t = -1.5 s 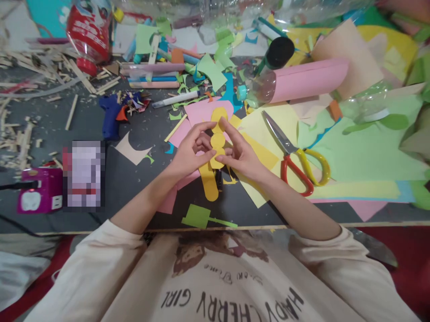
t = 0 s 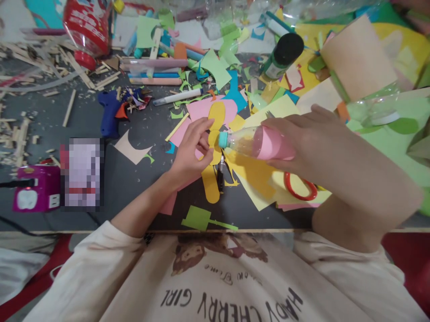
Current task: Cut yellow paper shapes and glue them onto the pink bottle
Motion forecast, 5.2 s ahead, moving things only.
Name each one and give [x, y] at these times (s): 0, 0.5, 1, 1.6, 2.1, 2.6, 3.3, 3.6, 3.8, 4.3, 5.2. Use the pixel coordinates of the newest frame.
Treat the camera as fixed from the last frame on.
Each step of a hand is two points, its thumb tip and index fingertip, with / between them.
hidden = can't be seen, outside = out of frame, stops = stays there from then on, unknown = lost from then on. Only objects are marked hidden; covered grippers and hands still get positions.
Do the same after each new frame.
plastic bottle wrapped in pink paper: hidden [266, 145] [263, 146] [264, 140] [257, 143] [257, 141] [261, 133] [261, 131] [256, 133] [249, 135] [230, 158]
yellow paper propeller with round center: [215, 137] [214, 139] [212, 139] [214, 124] [205, 126] [208, 120] [212, 113] [212, 109] [211, 106] [212, 103] [182, 148]
left hand: [214, 149]/[214, 122] [213, 153]/[219, 124] [216, 153]/[222, 125] [204, 149]/[217, 123] [201, 150]/[211, 113] unknown

